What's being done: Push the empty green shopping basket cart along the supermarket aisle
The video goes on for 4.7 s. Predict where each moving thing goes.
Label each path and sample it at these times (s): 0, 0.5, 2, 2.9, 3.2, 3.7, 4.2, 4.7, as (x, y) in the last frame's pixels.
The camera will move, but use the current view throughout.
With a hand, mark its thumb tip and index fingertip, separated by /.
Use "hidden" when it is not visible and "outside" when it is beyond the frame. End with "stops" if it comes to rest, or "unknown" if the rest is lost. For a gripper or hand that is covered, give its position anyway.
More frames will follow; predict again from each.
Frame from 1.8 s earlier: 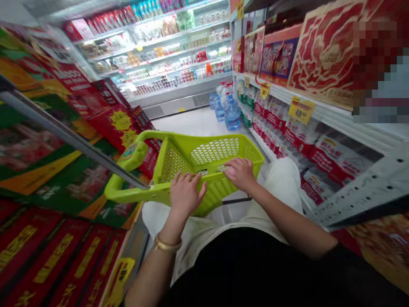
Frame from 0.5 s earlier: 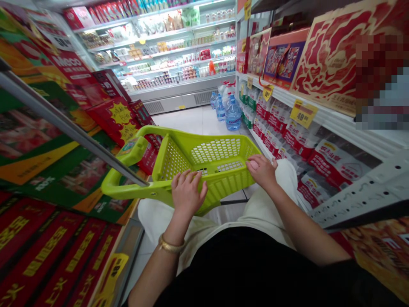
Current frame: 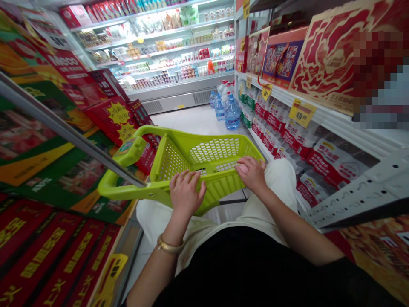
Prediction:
right hand: (236, 165)/(236, 164) (247, 162)/(247, 162) (220, 171)/(220, 170) (215, 174)/(215, 172) (241, 163)/(241, 164) (226, 171)/(226, 170) (242, 164)/(241, 164) (227, 173)/(227, 171)

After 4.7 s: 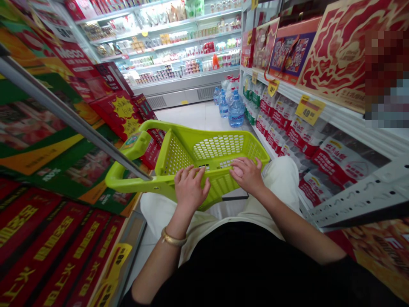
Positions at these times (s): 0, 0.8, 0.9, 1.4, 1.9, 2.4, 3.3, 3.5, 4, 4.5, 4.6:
green plastic shopping cart: (196, 159) (197, 160) (196, 160) (197, 160) (197, 159) (197, 160) (202, 158) (204, 159) stops
left hand: (206, 178)/(205, 168) (206, 178)/(206, 169) (206, 178)/(206, 169) (206, 177)/(206, 169) (206, 177)/(206, 169) (206, 177)/(205, 169) (215, 175)/(213, 167) (223, 178)/(218, 164) unknown
right hand: (230, 169)/(230, 166) (233, 169)/(233, 167) (232, 169)/(232, 167) (254, 159)/(254, 160) (217, 173)/(218, 170) (251, 160)/(251, 160) (222, 168)/(222, 159) (223, 167)/(223, 161) (230, 165)/(230, 160) stops

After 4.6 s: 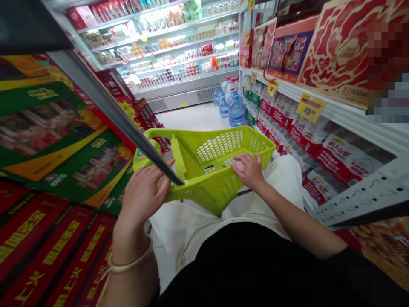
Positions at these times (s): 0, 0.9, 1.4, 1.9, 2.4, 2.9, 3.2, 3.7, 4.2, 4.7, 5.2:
left hand: (168, 175)/(175, 165) (202, 190)/(202, 173) (204, 190)/(203, 175) (205, 191)/(203, 176) (205, 192)/(201, 178) (204, 191)/(201, 182) (205, 192)/(201, 184) (204, 192)/(201, 186) (205, 192)/(200, 188) stops
right hand: (232, 164)/(232, 161) (213, 171)/(212, 174) (207, 174)/(207, 177) (215, 169)/(214, 172) (226, 161)/(225, 165) (210, 175)/(209, 177) (227, 162)/(226, 165) (217, 171)/(216, 173) (218, 170)/(217, 173) (227, 163)/(226, 165) (217, 173)/(215, 176)

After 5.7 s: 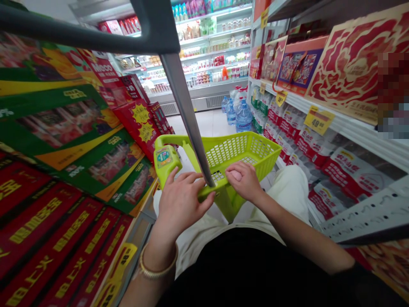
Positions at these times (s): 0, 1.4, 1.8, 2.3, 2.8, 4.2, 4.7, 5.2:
right hand: (226, 172)/(225, 175) (223, 171)/(223, 174) (219, 175)/(217, 177) (240, 162)/(239, 166) (217, 174)/(216, 177) (233, 166)/(232, 169) (216, 176)/(215, 179) (236, 164)/(235, 168)

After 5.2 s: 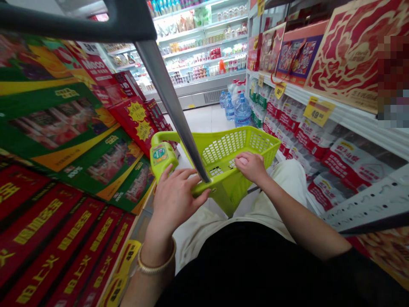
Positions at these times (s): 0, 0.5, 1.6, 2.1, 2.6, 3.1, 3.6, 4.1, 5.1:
green plastic shopping cart: (216, 162) (216, 162) (213, 162) (213, 160) (213, 158) (210, 159) (207, 160) stops
left hand: (208, 190)/(205, 183) (207, 190)/(203, 184) (188, 178)/(185, 174) (184, 169)/(181, 169) (179, 167)/(176, 165) (176, 181)/(178, 162) (217, 159)/(217, 154) (218, 165)/(216, 162) (219, 166)/(217, 162)
right hand: (235, 160)/(233, 163) (219, 169)/(218, 172) (245, 157)/(244, 159) (248, 155)/(247, 156) (252, 154)/(251, 155) (248, 159)/(248, 161) (247, 164)/(247, 166) (223, 170)/(224, 172) (228, 171)/(228, 172)

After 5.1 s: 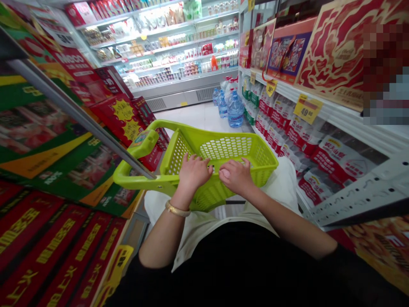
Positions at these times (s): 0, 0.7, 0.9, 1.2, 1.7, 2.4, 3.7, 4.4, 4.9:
right hand: (220, 171)/(220, 172) (239, 166)/(238, 168) (219, 171)/(218, 171) (234, 170)/(233, 170) (252, 165)/(251, 166) (233, 169)/(232, 169) (254, 163)/(253, 163) (232, 170)/(232, 169) (260, 162)/(259, 161)

